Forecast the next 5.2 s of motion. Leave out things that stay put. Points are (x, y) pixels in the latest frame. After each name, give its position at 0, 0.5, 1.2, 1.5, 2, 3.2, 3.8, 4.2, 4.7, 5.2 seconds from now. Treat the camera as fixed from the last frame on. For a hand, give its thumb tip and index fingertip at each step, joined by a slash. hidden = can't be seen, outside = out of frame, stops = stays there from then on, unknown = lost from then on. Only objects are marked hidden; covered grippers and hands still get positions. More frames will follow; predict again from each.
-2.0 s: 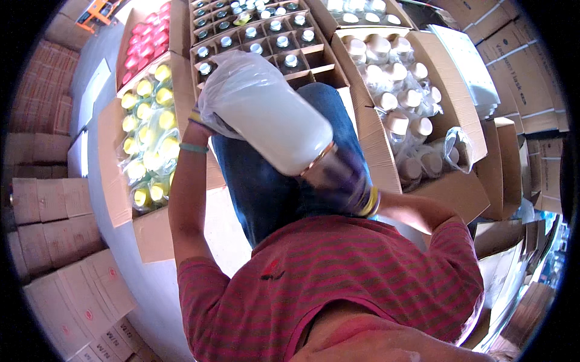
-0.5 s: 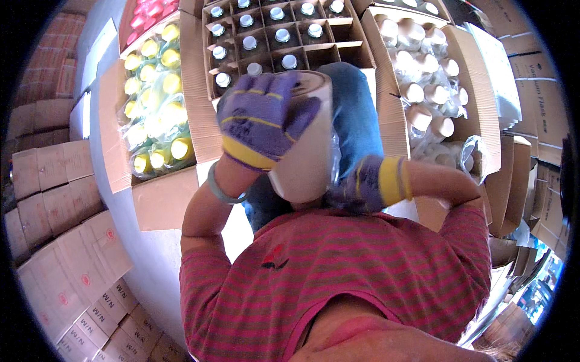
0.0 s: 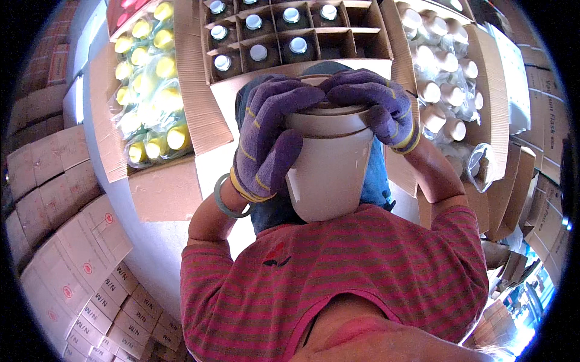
white vacuum flask shell: (328, 167) (321, 166) (317, 167) (320, 165) (311, 170) (314, 178) (327, 171) (330, 191) (322, 187) (329, 174)
round beige flask base with black center: (324, 98) (317, 97) (314, 93) (317, 90) (304, 100) (306, 116) (322, 108) (343, 124) (327, 125) (326, 108)
left hand: (285, 120)/(303, 92) (195, 108)/(194, 50) (225, 69)/(194, 54) (193, 72)/(218, 32) (178, 127)/(140, 91) (263, 84)/(303, 89) (286, 85)/(302, 66) (298, 105)/(327, 95) (310, 96)/(337, 75) (260, 207)/(297, 189)
right hand: (359, 114)/(333, 92) (422, 43)/(374, 7) unknown

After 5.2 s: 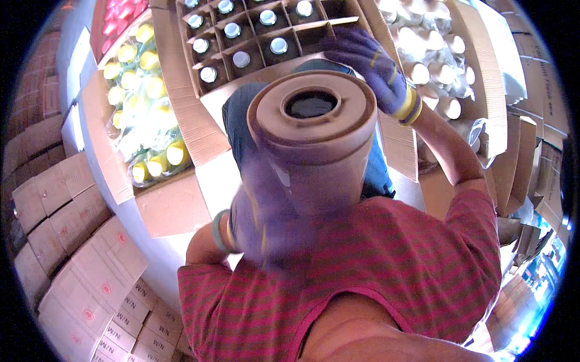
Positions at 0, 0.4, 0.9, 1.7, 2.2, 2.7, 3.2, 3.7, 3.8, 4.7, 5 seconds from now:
white vacuum flask shell: (322, 172) (305, 168) (296, 160) (300, 170) (313, 150) stops
round beige flask base with black center: (312, 107) (293, 102) (267, 103) (292, 84) (253, 25) (217, 23) (221, 27) (223, 20) (224, 18) (232, 18) (249, 17)
left hand: (250, 214)/(280, 194) (282, 209)/(298, 180) (225, 138)/(196, 100) (254, 137)/(221, 86) (221, 36)/(219, 21) (208, 32)/(198, 27) (237, 33)/(207, 27) (242, 32)/(209, 23) (243, 32)/(212, 22) (246, 32)/(214, 19) (259, 30)/(225, 15)
right hand: (360, 74)/(333, 51) (374, 83)/(338, 56) (379, 88)/(355, 40) (366, 76)/(329, 27) (273, 17)/outside (241, 38)/(238, 6) (244, 26)/(234, 1) (248, 35)/outside (247, 33)/outside (246, 16)/(256, 3) (251, 24)/(251, 13)

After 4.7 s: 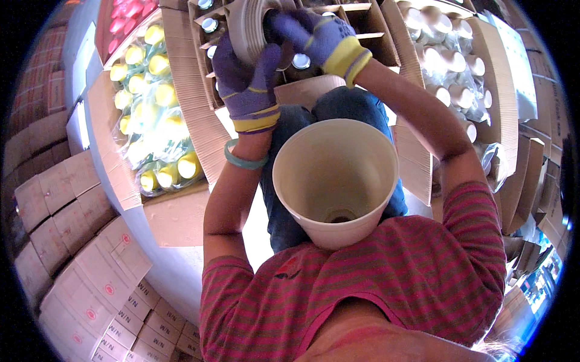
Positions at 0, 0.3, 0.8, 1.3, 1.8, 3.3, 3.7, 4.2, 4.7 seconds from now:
white vacuum flask shell: (335, 185) (335, 185) (335, 185) (335, 185) (346, 189) (394, 187) (402, 162) (407, 144) (433, 195)
round beige flask base with black center: (258, 27) (277, 28) (269, 57) (276, 58) hidden (271, 106) stops
beige cup cap: hidden hidden hidden hidden hidden (320, 228) (290, 221) (331, 237) (335, 259)
silver glass flask liner: (331, 19) (331, 19) (333, 21) (335, 8) (344, 91) hidden hidden hidden hidden
left hand: (279, 51)/(241, 31) (293, 49)/(254, 26) (246, 58)/(245, 54) (286, 59)/(287, 40) (293, 127)/(297, 89) (327, 252)/(282, 202) (308, 245)/(251, 214) (351, 248)/(319, 204) (402, 288)/(411, 245)
right hand: (275, 27)/(284, 11) (279, 37)/(279, 23) (327, 16)/(341, 7) (335, 22)/outside (383, 105)/(376, 16) (449, 191)/(458, 148) (456, 184)/(456, 149) (462, 162)/(445, 141) (453, 142)/(430, 121)

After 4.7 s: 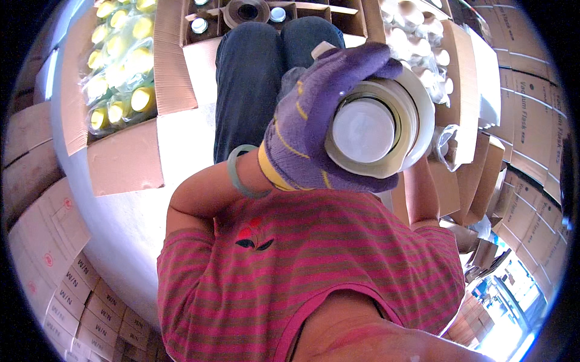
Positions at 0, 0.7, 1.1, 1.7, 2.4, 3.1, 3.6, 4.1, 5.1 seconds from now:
white vacuum flask shell: (394, 118) (360, 110) (362, 77) (366, 89) (362, 92) (316, 59) (316, 59) (304, 105) (293, 108)
round beige flask base with black center: (246, 13) (246, 13) (246, 13) (246, 13) (246, 13) (249, 19) outside (315, 36) (295, 27)
beige cup cap: (289, 151) (301, 177) (301, 177) (201, 58) (285, 131) hidden hidden hidden hidden
left hand: (381, 182)/(384, 47) (326, 163)/(322, 41) (317, 138)/(268, 49) (162, 86)/(196, 55) (290, 177)/(282, 150) (229, 21)/(222, 20) (267, 4)/outside (274, 25)/(297, 20) (262, 13)/outside
right hand: (411, 89)/(389, 73) (421, 93)/(379, 78) (424, 99)/(407, 86) (424, 112)/(417, 97) (405, 138)/(417, 83) (394, 55)/(377, 17) outside (377, 60)/(334, 32) (348, 37)/(329, 6)

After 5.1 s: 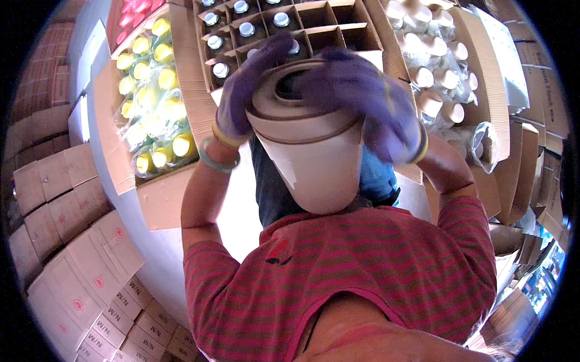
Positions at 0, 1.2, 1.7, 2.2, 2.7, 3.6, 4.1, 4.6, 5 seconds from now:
white vacuum flask shell: (315, 161) (321, 146) (324, 143) (321, 144) (311, 145) (356, 192) (379, 213) (363, 225) (366, 225)
round beige flask base with black center: (299, 91) (316, 74) (334, 72) (329, 75) (319, 76) (384, 128) (390, 168) (385, 184) (391, 184)
left hand: (268, 78)/(277, 47) (266, 78)/(278, 55) (252, 84)/(284, 45) (275, 73)/(276, 35) (266, 61)/(273, 34) (351, 187)/(364, 154) (362, 218)/(383, 190) (345, 235)/(369, 211) (348, 234)/(373, 208)
right hand: (349, 91)/(326, 56) (354, 60)/(320, 53) (353, 57)/(314, 62) (360, 66)/(319, 45) (349, 83)/(319, 53) (429, 118)/(408, 97) (398, 104)/(397, 89) (401, 155)/(382, 124) (423, 169)/(402, 134)

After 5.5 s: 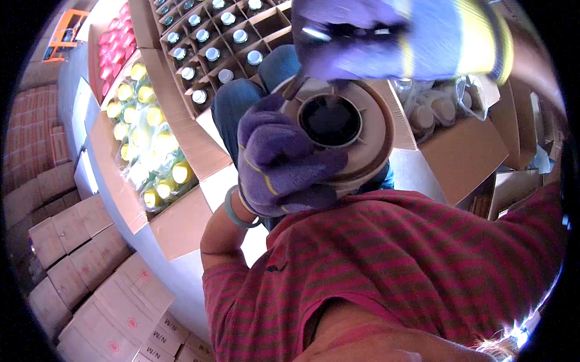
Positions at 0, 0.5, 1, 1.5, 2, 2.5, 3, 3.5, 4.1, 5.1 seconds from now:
white vacuum flask shell: (349, 188) (347, 200) (343, 193) (341, 197) (352, 186) (348, 199) (339, 195) (342, 194) (354, 178) (334, 191)
round beige flask base with black center: (330, 121) (329, 139) (324, 128) (322, 132) (328, 126) (328, 136) (315, 128) (320, 130) (331, 123) (311, 127)
metal pliers: (313, 77) (332, 93) hidden hidden hidden hidden hidden hidden hidden hidden
left hand: (330, 203)/(337, 166) (324, 215)/(334, 178) (324, 212)/(330, 173) (322, 213)/(331, 176) (332, 201)/(342, 165) (327, 212)/(337, 179) (319, 192)/(322, 156) (321, 208)/(326, 172) (329, 186)/(335, 153) (318, 196)/(320, 167)
right hand: (301, 72)/(283, 49) (345, 143)/(318, 121) (348, 105)/(320, 89) (357, 135)/(327, 113) (330, 119)/(335, 90) (370, 137)/(344, 132) (344, 123)/(332, 106) (367, 121)/(343, 109) (313, 95)/(321, 83) (338, 122)/(318, 116)

